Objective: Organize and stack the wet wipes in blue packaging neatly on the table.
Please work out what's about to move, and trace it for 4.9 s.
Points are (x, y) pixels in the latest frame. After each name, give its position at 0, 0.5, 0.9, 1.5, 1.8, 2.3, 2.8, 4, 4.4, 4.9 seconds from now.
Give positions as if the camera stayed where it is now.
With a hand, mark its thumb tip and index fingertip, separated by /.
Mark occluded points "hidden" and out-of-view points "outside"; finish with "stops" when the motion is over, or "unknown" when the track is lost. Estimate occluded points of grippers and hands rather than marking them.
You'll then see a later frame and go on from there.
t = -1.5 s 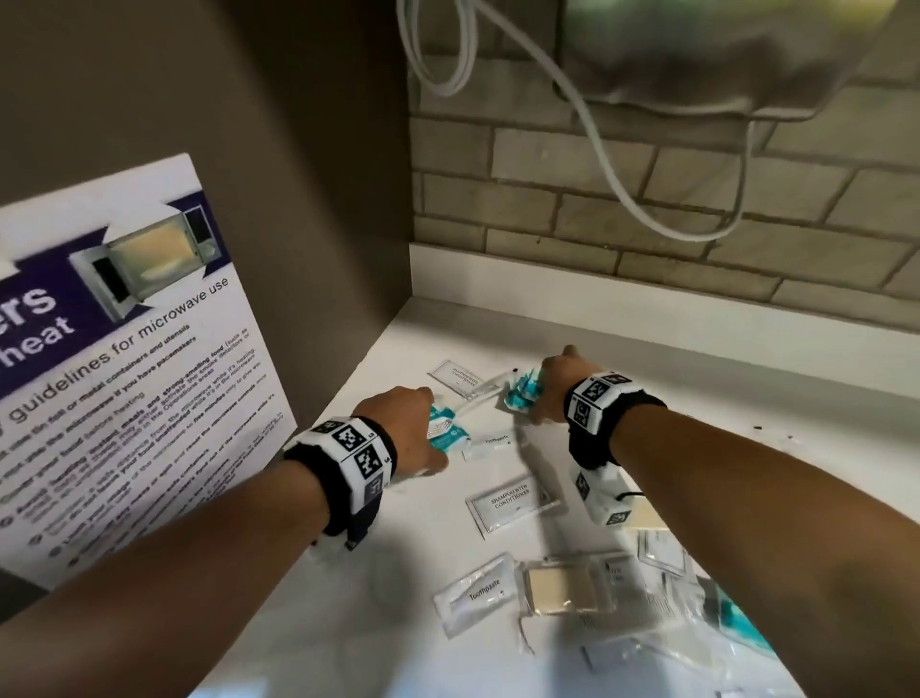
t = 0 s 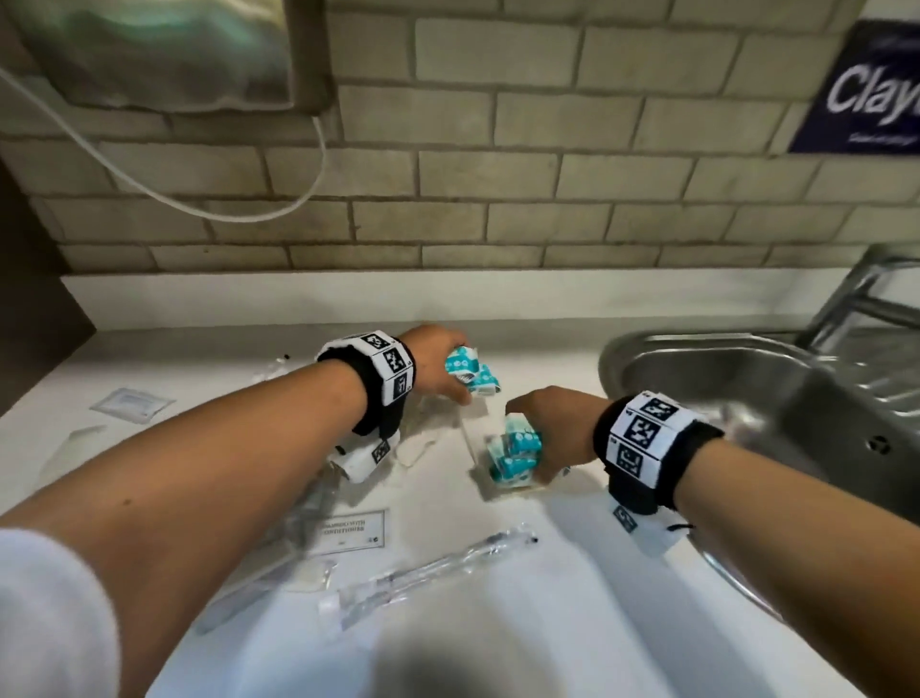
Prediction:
blue wet wipes pack: (480, 380) (523, 398) (509, 386) (528, 389) (516, 394) (516, 394) (534, 396) (517, 386) (513, 386) (507, 369)
blue wet wipes pack: (461, 361) (522, 389) (525, 376) (524, 394) (523, 414) (523, 414) (527, 412) (526, 409) (522, 405) (509, 389)
blue wet wipes pack: (520, 435) (557, 409) (546, 402) (570, 400) (554, 424) (519, 436) (526, 449) (527, 433) (521, 432) (508, 411)
blue wet wipes pack: (515, 455) (549, 425) (538, 418) (560, 415) (547, 441) (512, 451) (525, 469) (529, 462) (524, 463) (511, 439)
blue wet wipes pack: (510, 471) (540, 441) (532, 435) (547, 426) (543, 453) (505, 465) (514, 489) (538, 496) (532, 498) (519, 469)
yellow soap bar: (509, 486) (509, 486) (509, 486) (509, 486) (495, 481) (449, 473) stops
left hand: (474, 398)/(463, 356) (517, 423)/(522, 403) (538, 362)/(515, 381) (524, 405)/(527, 403) (499, 503)/(515, 480) (479, 423)/(480, 417) (520, 439)/(533, 387) (503, 393)/(491, 369) (519, 406)/(497, 387) (498, 380)/(486, 354)
right hand: (538, 479)/(511, 427) (567, 452)/(548, 415) (559, 442)/(532, 397) (583, 439)/(572, 404) (569, 464)/(550, 418) (529, 479)/(511, 423) (527, 504)/(517, 440) (528, 461)/(550, 414) (553, 513)/(537, 437) (534, 473)/(525, 417)

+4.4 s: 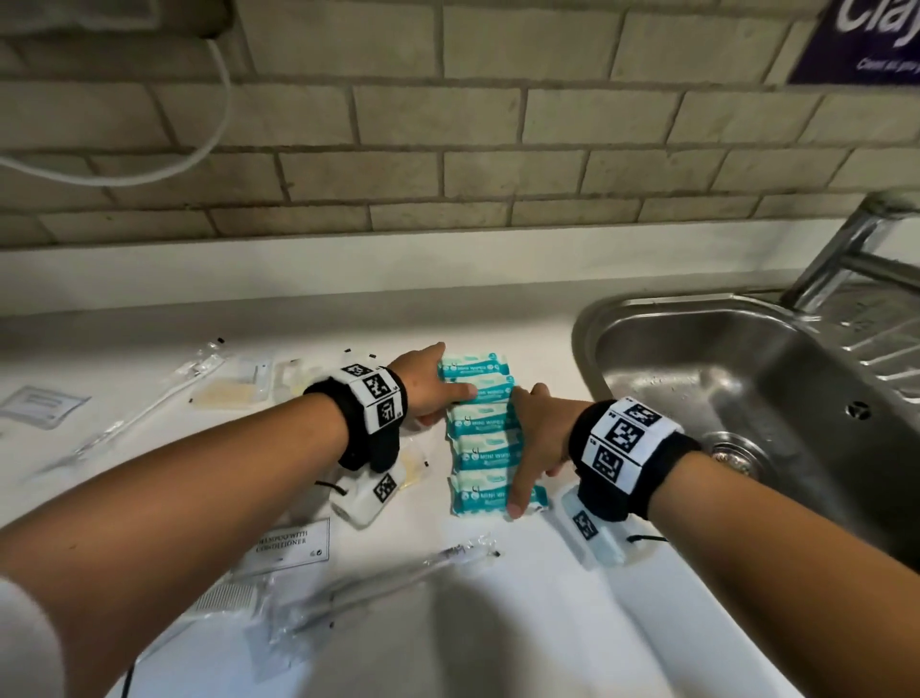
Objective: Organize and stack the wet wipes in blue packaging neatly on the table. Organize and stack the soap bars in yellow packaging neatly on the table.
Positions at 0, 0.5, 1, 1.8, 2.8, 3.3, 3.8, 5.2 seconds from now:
blue wet wipes pack: (473, 367) (467, 346) stops
blue wet wipes pack: (482, 390) (469, 369) (469, 366) (467, 366) (475, 360) stops
blue wet wipes pack: (482, 419) (468, 395) (471, 394) (471, 394) (476, 392) (482, 390) (474, 391) hidden
blue wet wipes pack: (484, 453) (472, 426) (478, 422) (478, 422) (477, 422) (464, 429) (460, 429) hidden
blue wet wipes pack: (492, 494) (479, 460) (483, 456) (483, 456) (483, 456) (473, 459) (471, 459) hidden
yellow soap bar: (410, 468) (410, 468) (410, 468) (410, 468) (410, 468) (410, 468) (410, 468) (212, 367)
yellow soap bar: (302, 380) (302, 380) (302, 380) (302, 380) (302, 380) (302, 380) (302, 380) (167, 448)
left hand: (478, 390)/(456, 367) (456, 359)/(445, 329) (432, 346)/(436, 348) (445, 374)/(430, 385) (454, 408)/(444, 397) (477, 413)/(477, 381) (474, 409)/(477, 380) (237, 379)/(230, 356)
right hand: (512, 515)/(498, 424) (493, 469)/(486, 401) (479, 336)/(497, 321) (482, 372)/(500, 362) (493, 411)/(504, 383) (495, 470)/(464, 447) (500, 467)/(474, 446) (274, 447)/(287, 415)

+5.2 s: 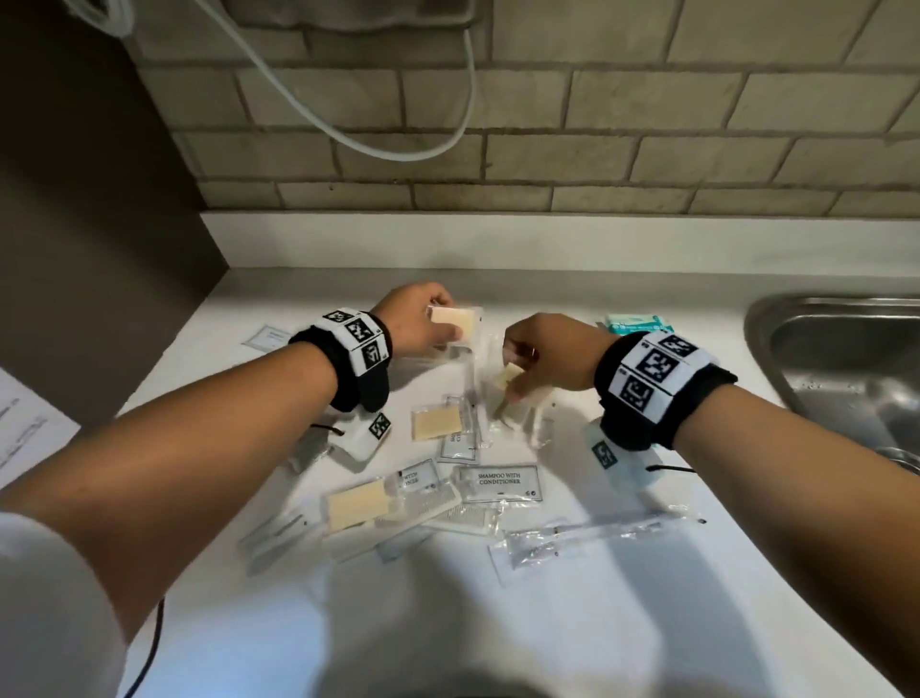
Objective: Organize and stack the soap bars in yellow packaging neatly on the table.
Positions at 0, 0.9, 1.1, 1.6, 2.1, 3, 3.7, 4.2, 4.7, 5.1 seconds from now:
yellow soap bar: (454, 322) (347, 494) (343, 466) (334, 394) (325, 345) (373, 389) (394, 399) (395, 388) (395, 383) (433, 381)
yellow soap bar: (356, 504) (364, 511) (361, 506) (341, 400) (335, 353) hidden hidden hidden hidden hidden
yellow soap bar: (437, 422) (414, 422) (408, 420) (418, 367) (412, 366) hidden hidden hidden hidden hidden
yellow soap bar: (510, 379) (419, 414) (412, 412) (423, 362) (417, 361) hidden hidden hidden hidden hidden
yellow soap bar: (423, 349) (423, 349) (423, 349) (432, 370) (427, 372) hidden hidden hidden hidden hidden
left hand: (459, 336)/(453, 315) (367, 527)/(361, 474) (367, 525)/(355, 481) (347, 397)/(346, 381) (343, 344)/(341, 322) (388, 408)/(400, 373) (379, 412)/(387, 387) (383, 405)/(390, 378) (394, 396)/(396, 369) (429, 376)/(423, 365)
right hand: (507, 397)/(526, 370) (418, 413)/(438, 408) (415, 426)/(430, 413) (419, 373)/(417, 346) (406, 377)/(421, 345) (396, 408)/(393, 352) (408, 412)/(414, 399) (411, 405)/(413, 385) (412, 401)/(422, 378) (483, 447)/(518, 380)

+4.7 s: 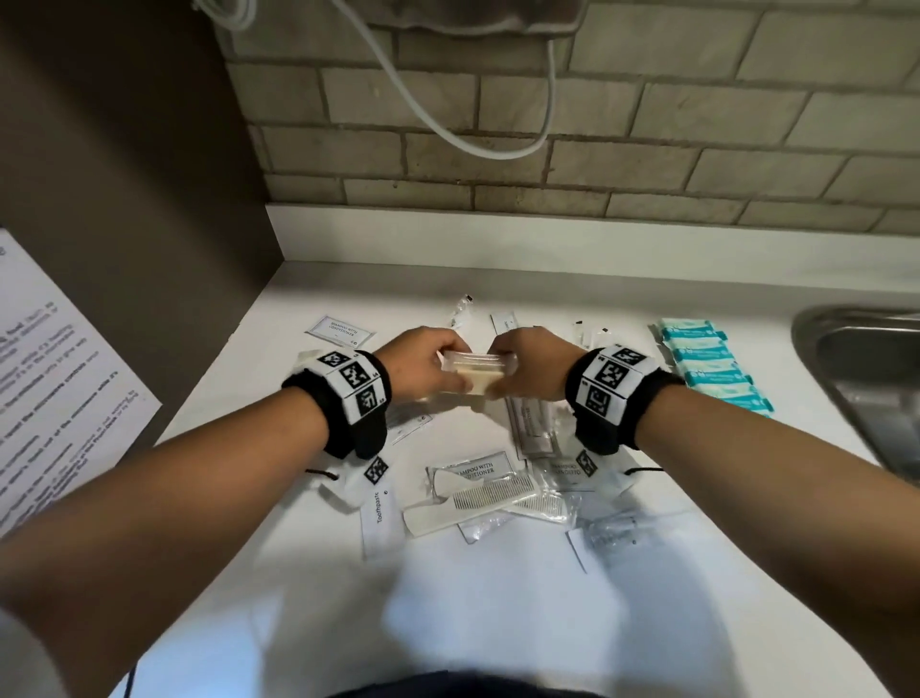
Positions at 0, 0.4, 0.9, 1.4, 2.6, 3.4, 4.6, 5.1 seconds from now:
yellow soap bar: (477, 371) (534, 360) (564, 385) (544, 354) (620, 373) (635, 427) hidden hidden
white shampoo sachet: (573, 469) (573, 469) (573, 469) (573, 469) (573, 469) (573, 469) (573, 469) (535, 460)
toothbrush in clear wrapper: (627, 533) (627, 533) (613, 536) (548, 446) hidden hidden hidden hidden
white comb in clear wrapper: (470, 502) (470, 502) (470, 502) (476, 488) hidden hidden hidden (416, 502)
white comb in clear wrapper: (538, 505) (538, 505) (538, 505) (507, 492) hidden hidden hidden hidden
left hand: (471, 385)/(470, 360) (521, 364)/(509, 355) (561, 392)/(530, 382) (539, 359)/(514, 353) (618, 377)/(604, 374) (642, 424)/(618, 427) (558, 378)/(549, 363) (480, 476)/(472, 433)
right hand: (488, 391)/(494, 370) (577, 433)/(601, 372) (623, 570)/(617, 492) (582, 500)/(588, 404) (638, 433)/(615, 341) (656, 456)/(642, 409) (585, 455)/(563, 414) (569, 479)/(552, 462)

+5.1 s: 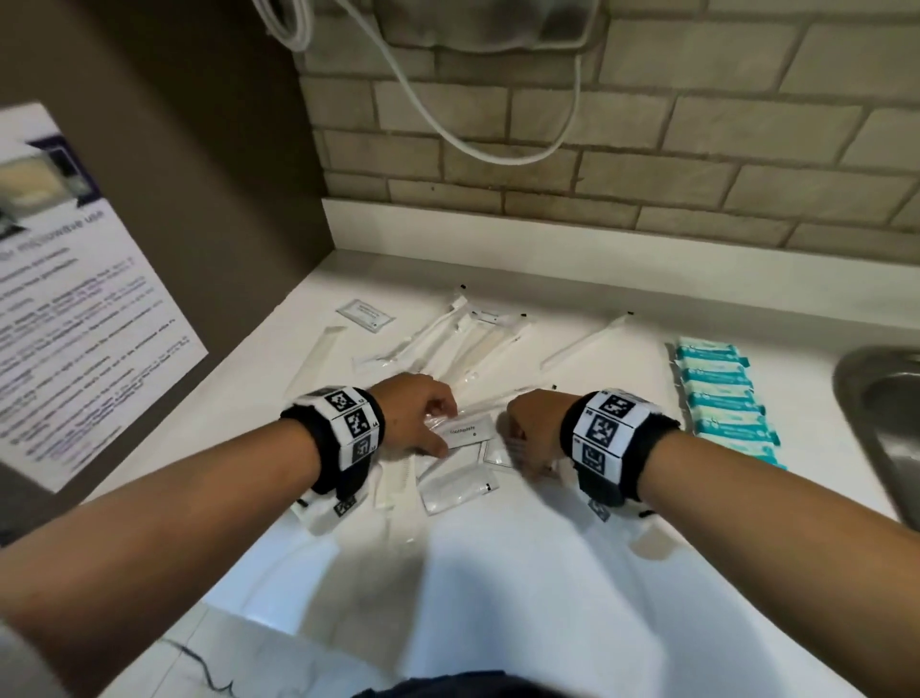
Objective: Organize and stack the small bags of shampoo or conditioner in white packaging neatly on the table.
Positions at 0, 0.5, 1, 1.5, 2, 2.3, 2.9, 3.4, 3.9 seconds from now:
white shampoo sachet: (502, 448) (484, 429) (462, 423) (448, 404) (390, 346) (325, 311) (342, 311) (322, 306) (270, 297)
white shampoo sachet: (451, 465) (451, 465) (418, 461) (427, 372) (325, 359) hidden hidden hidden hidden
white shampoo sachet: (487, 318) (487, 318) (487, 318) (487, 318) (487, 318) (487, 318) (487, 318) (487, 318) (424, 302)
left hand: (450, 454)/(454, 416) (414, 382)/(426, 371) (446, 456)/(425, 427) (427, 386)/(438, 376) (395, 293)/(402, 310) (356, 320)/(355, 308) (354, 306)/(363, 290) (323, 305)/(336, 290) (270, 297)/(280, 279)
right hand: (532, 471)/(522, 454) (516, 427)/(500, 418) (495, 426)/(473, 404) (481, 416)/(466, 374) (420, 364)/(436, 331) (357, 348)/(401, 326) (451, 424)/(439, 416) (395, 394)/(419, 385) (394, 295)/(390, 286)

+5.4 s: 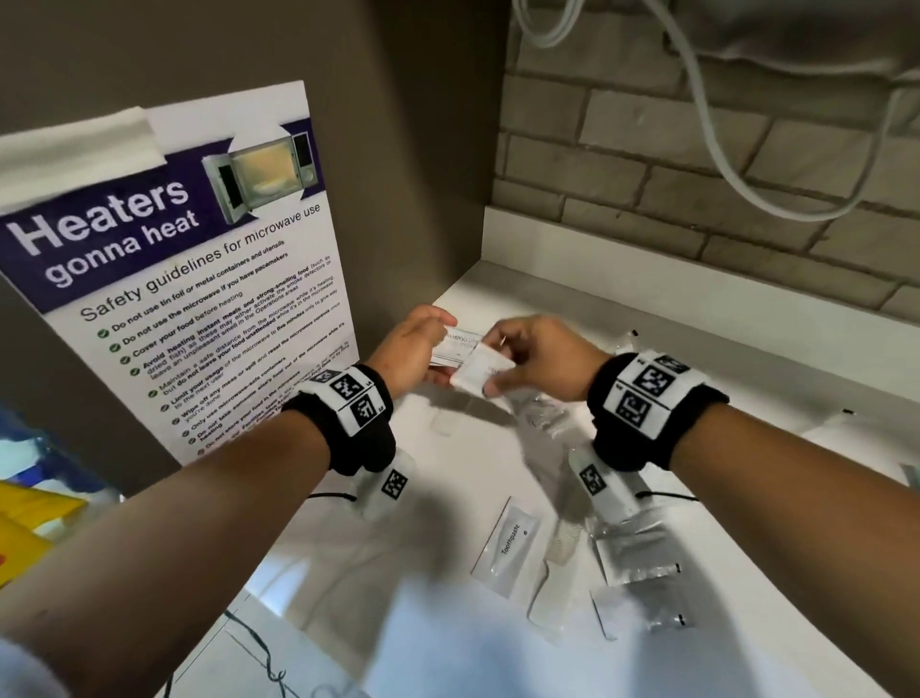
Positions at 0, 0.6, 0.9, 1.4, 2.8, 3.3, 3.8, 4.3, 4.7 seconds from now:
white shampoo sachet: (457, 347) (473, 310) (477, 315) (462, 351) (546, 384) (581, 386) (586, 383) (742, 513) (725, 552)
white toothpaste sachet: (640, 607) (640, 607) (640, 607) (640, 607) (549, 467) (555, 472) hidden hidden hidden
left hand: (443, 327)/(457, 323) (465, 295)/(461, 293) (467, 304)/(467, 283) (447, 332)/(452, 325) (550, 366)/(531, 346) (583, 369)/(565, 349) (588, 364)/(569, 344) (722, 530)/(730, 500) (718, 545)/(705, 522)
right hand: (485, 399)/(484, 367) (514, 337)/(521, 323) (516, 350)/(531, 342) (525, 367)/(526, 333) (588, 497)/(616, 432) (604, 439)/(667, 466) (588, 467)/(586, 428) (746, 558)/(784, 518) (734, 566)/(758, 542)

